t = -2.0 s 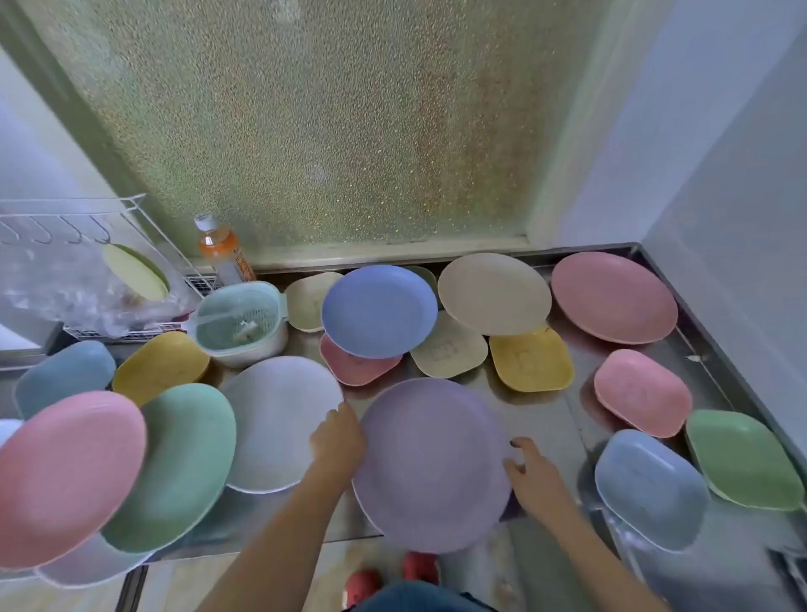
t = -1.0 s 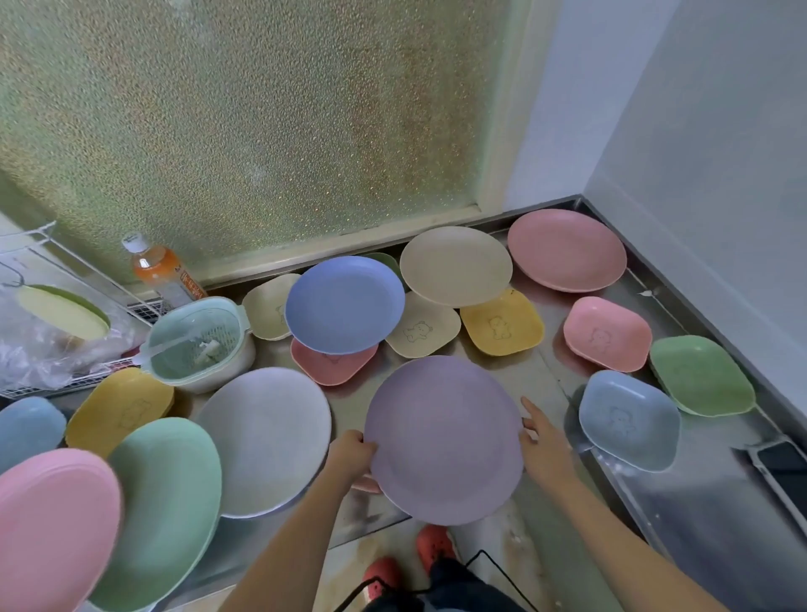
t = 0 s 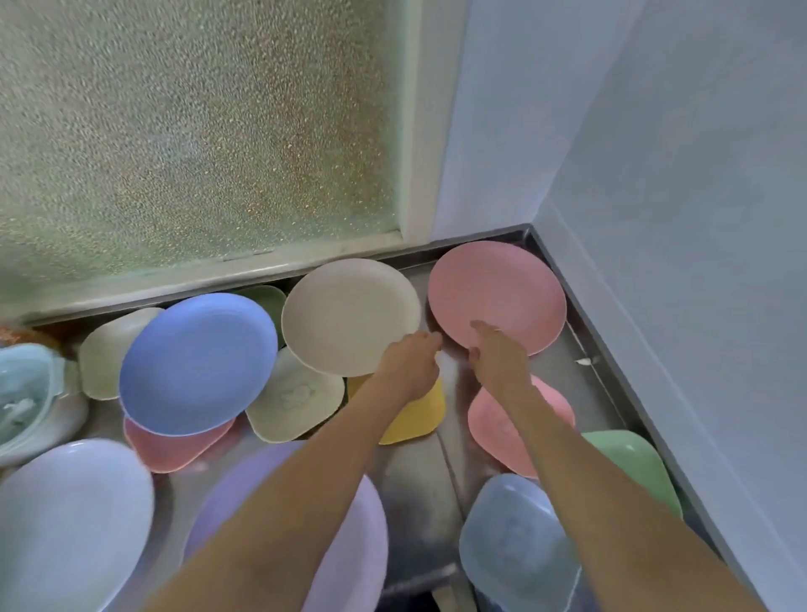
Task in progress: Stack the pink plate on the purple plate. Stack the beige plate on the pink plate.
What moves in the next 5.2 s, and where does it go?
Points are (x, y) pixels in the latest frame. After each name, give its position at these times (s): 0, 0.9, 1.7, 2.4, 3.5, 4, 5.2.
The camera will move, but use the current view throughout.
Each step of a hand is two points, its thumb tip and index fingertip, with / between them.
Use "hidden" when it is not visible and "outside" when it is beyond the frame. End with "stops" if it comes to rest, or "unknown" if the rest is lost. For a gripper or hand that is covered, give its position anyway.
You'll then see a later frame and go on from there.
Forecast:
large pink round plate: (497, 297) (418, 353) (289, 569) (277, 569) (181, 456) stops
beige round plate: (351, 315) (351, 315) (351, 315) (351, 315) (336, 338) (294, 493) (239, 540)
left hand: (427, 356)/(434, 343) (337, 355)/(343, 348) (188, 546)/(196, 534) (187, 530)/(186, 547) (173, 544)/(191, 544) (183, 526)/(220, 536) (138, 551)/(164, 562)
right hand: (478, 347)/(474, 323) (400, 404)/(394, 383) (376, 525)/(383, 483) (362, 493)/(368, 480) (356, 389)/(356, 390) (355, 600)/(332, 589) (276, 498)/(249, 480)

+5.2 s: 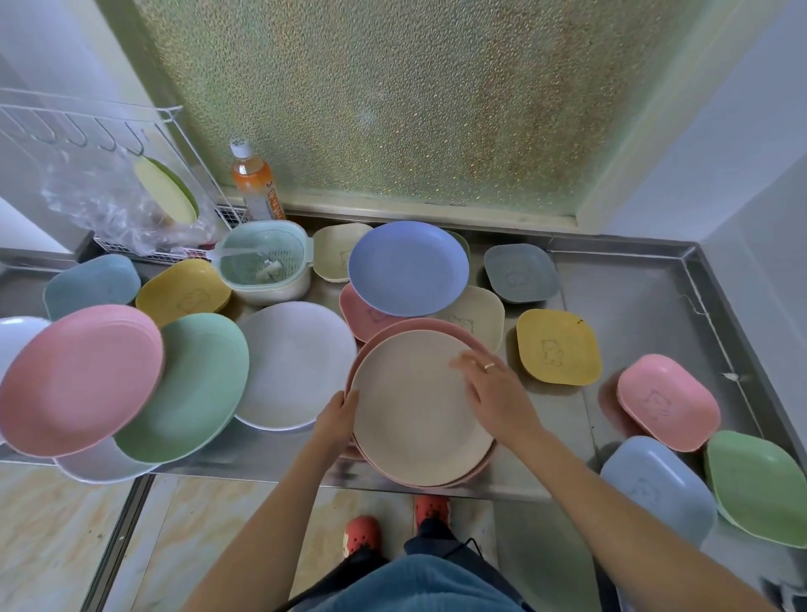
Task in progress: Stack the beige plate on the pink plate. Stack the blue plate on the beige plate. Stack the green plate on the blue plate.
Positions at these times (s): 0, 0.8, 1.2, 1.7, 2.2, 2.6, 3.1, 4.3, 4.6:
blue round plate: (409, 268) (410, 266) (415, 258) (438, 385) (429, 401) (433, 399) (433, 396) (222, 435) (222, 435)
green round plate: (192, 385) (192, 385) (192, 385) (192, 385) (192, 385) (192, 385) (192, 385) (189, 386) (226, 365)
pink round plate: (81, 379) (81, 379) (81, 379) (81, 379) (81, 379) (81, 379) (81, 379) (61, 373) (125, 333)
left hand: (354, 385)/(362, 403) (344, 372)/(359, 393) (353, 379)/(362, 394) (361, 373)/(367, 402) (352, 384)/(360, 411) (355, 389)/(359, 384) (360, 390)/(371, 373) (122, 415)/(142, 382) (155, 411)/(175, 378)
right hand: (470, 379)/(451, 360) (446, 316)/(439, 311) (458, 304)/(449, 294) (508, 464)/(493, 435) (490, 456)/(487, 446) (494, 405)/(500, 379) (501, 397)/(500, 381) (238, 410)/(238, 407) (290, 406)/(268, 402)

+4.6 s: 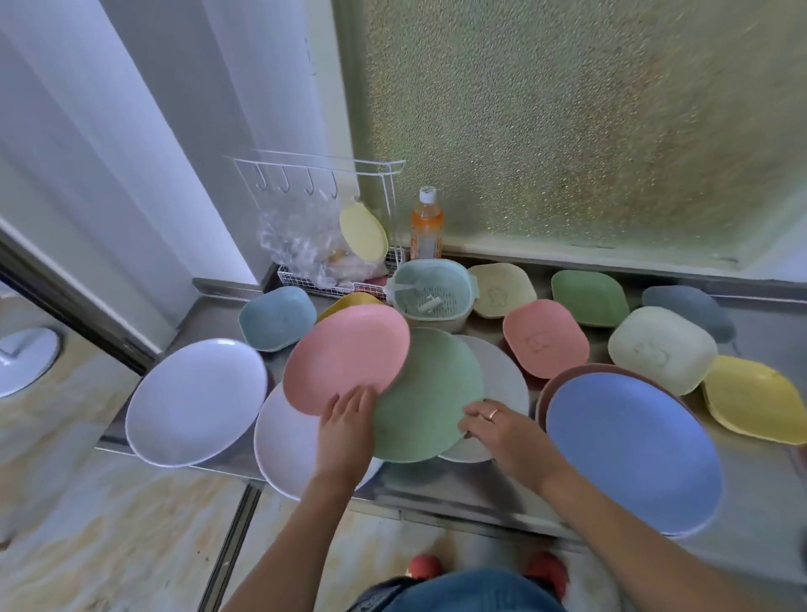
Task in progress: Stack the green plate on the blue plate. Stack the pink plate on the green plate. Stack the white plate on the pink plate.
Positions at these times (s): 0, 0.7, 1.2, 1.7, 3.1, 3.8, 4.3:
green round plate: (422, 394) (640, 441) (643, 457) (642, 514) hidden hidden hidden
pink round plate: (347, 357) (533, 372) (580, 371) (654, 422) (635, 447) stops
white round plate: (502, 382) (502, 382) (502, 382) (502, 382) (502, 382) (474, 396) (474, 389)
left hand: (356, 434)/(374, 403) (501, 443)/(518, 435) (539, 439)/(559, 440) (576, 498)/(612, 488) (561, 402)/(568, 376) (444, 428)/(455, 447) (452, 434)/(444, 428)
right hand: (489, 440)/(469, 434) (643, 554)/(631, 529) (642, 531)/(636, 536) (732, 461)/(731, 451) (716, 447)/(726, 449) (624, 430)/(623, 405) (614, 437)/(603, 415)

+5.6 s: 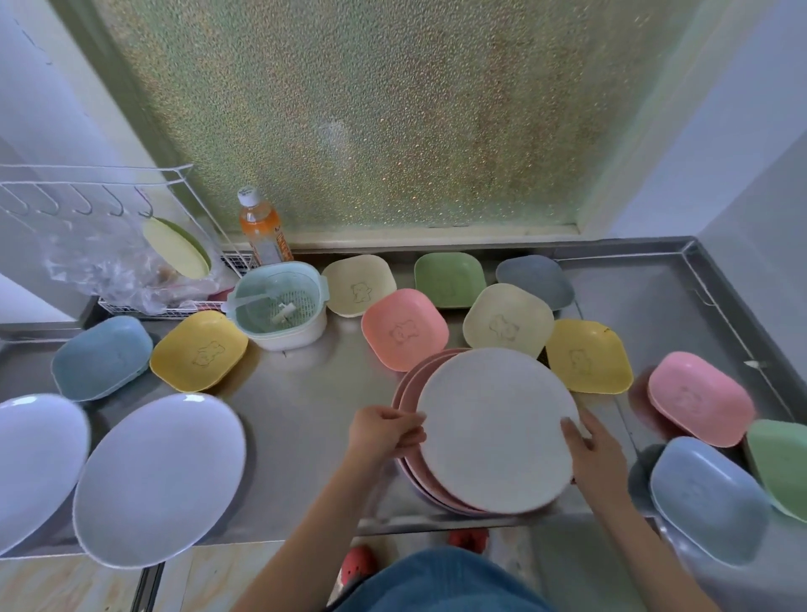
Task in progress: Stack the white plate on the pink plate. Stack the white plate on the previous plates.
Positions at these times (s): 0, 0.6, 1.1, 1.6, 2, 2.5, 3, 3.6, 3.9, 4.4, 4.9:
white round plate: (497, 430) (474, 434) (476, 433) (470, 438) (470, 438) (470, 438) (470, 438) hidden hidden hidden hidden
white round plate: (160, 480) (160, 480) (160, 480) (160, 480) (156, 480) (256, 453) (371, 404) (476, 426) (468, 427) (488, 410) (488, 410)
left hand: (426, 417)/(418, 428) (409, 420)/(401, 425) (407, 410)/(402, 408) (314, 432)/(328, 424) (228, 506)/(219, 469) (271, 517)/(295, 476) (280, 408)/(275, 385) (406, 429)/(405, 431) (406, 437)/(401, 392) (280, 434)/(288, 446) (41, 527)/(54, 479)
right hand: (562, 417)/(563, 405) (543, 409)/(552, 380) (546, 413)/(553, 393) (458, 401)/(458, 379) (325, 435)/(313, 420) (311, 463)/(323, 444) (434, 416)/(439, 384) (550, 443)/(557, 411) (536, 421)/(542, 378) (412, 407)/(401, 401) (209, 456)/(200, 464)

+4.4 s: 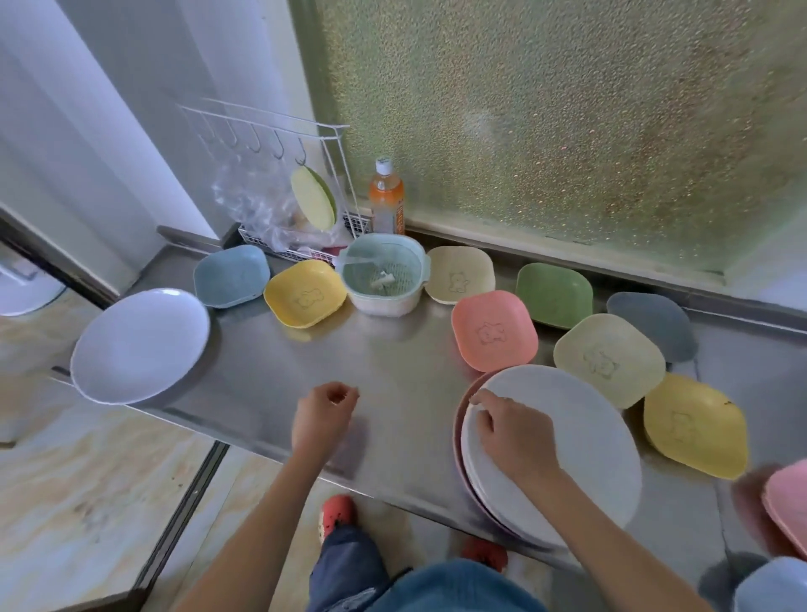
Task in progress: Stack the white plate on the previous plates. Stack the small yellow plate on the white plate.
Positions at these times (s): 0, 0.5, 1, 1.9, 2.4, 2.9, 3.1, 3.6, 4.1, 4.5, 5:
white round plate: (140, 346) (158, 348) (190, 360) (465, 382) (544, 452) (537, 454) (536, 454) (535, 454) (532, 454) (533, 455) (523, 523)
left hand: (355, 388)/(358, 401) (159, 393)/(176, 360) (152, 408)/(183, 383) (394, 359)/(391, 317) (493, 417)/(491, 359) (490, 417)/(489, 375) (494, 401)/(489, 359) (494, 407)/(493, 373) (484, 405)/(486, 373) (497, 415)/(491, 369) (488, 403)/(493, 375)
right hand: (484, 407)/(474, 398) (292, 385)/(283, 389) (197, 350)/(209, 343) (527, 380)/(551, 372) (620, 462)/(650, 456) (616, 467)/(640, 440) (626, 457)/(638, 433) (627, 462)/(627, 443) (627, 459)/(626, 440) (632, 463)/(627, 442) (667, 460)/(679, 443)

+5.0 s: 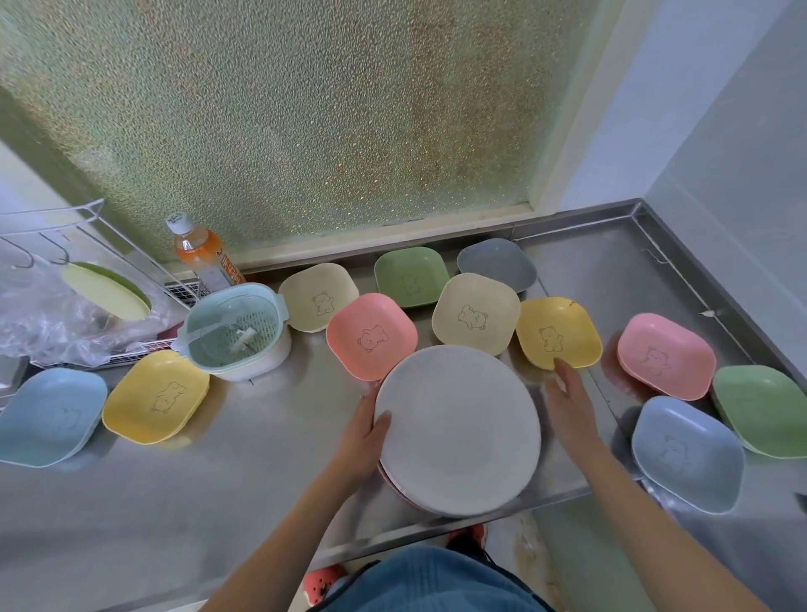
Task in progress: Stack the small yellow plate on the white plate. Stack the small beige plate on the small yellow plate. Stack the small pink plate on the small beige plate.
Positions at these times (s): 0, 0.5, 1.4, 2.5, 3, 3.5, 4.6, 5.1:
small yellow square plate: (559, 332) (560, 338) (457, 426) (434, 480) hidden hidden hidden hidden
small beige square plate: (475, 313) (475, 313) (475, 313) (456, 420) (453, 429) (444, 427) (430, 463) hidden
small pink square plate: (371, 337) (371, 337) (371, 337) (371, 337) (371, 337) (374, 335) (445, 400) (444, 413)
left hand: (393, 411)/(388, 381) (386, 409)/(386, 385) (410, 407)/(383, 374) (405, 399)/(409, 385) (402, 407)/(407, 397) (394, 406)/(388, 418) (380, 384)/(389, 422) (386, 397)/(387, 430)
right hand: (549, 376)/(552, 357) (560, 373)/(558, 379) (493, 351)/(488, 340) (475, 361)/(461, 358) (463, 373)/(450, 372) (416, 333)/(402, 326) (483, 406)/(481, 351) (516, 395)/(514, 364)

